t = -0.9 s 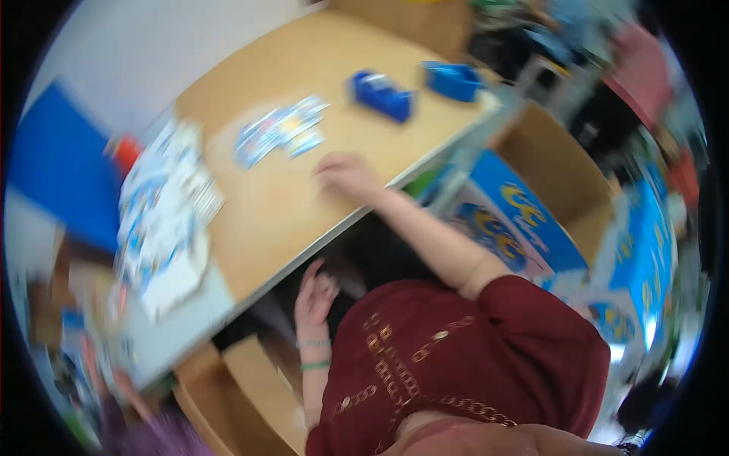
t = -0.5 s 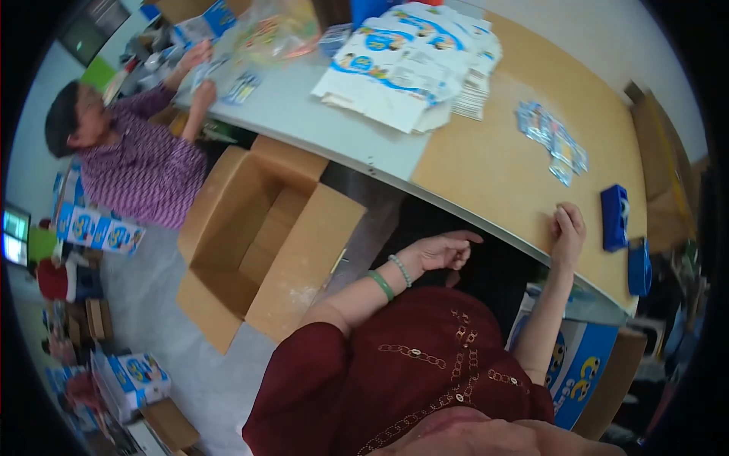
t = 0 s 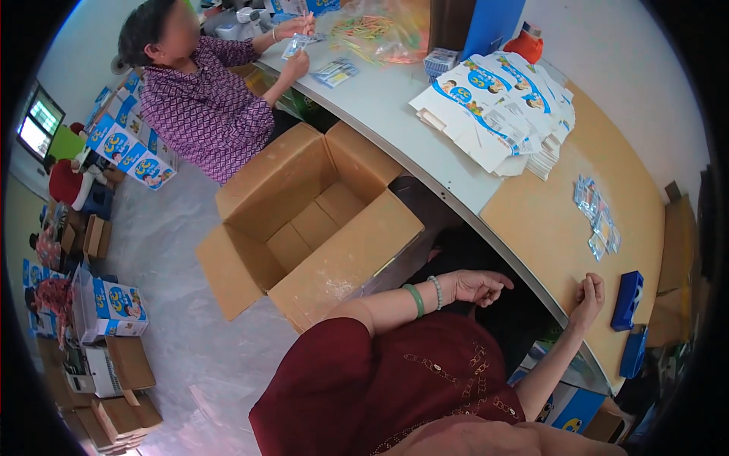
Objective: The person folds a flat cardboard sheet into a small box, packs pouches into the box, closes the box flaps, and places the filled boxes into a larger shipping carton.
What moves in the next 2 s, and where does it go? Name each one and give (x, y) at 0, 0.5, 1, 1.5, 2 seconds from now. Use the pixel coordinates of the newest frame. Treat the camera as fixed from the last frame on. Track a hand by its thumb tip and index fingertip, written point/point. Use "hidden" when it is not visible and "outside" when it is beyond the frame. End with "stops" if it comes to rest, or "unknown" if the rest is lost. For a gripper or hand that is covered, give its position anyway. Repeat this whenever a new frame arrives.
right hand: (589, 278)/(586, 278) (595, 315)/(592, 313) (530, 360)/(537, 350) (511, 373)/(510, 369) (513, 376)/(511, 373)

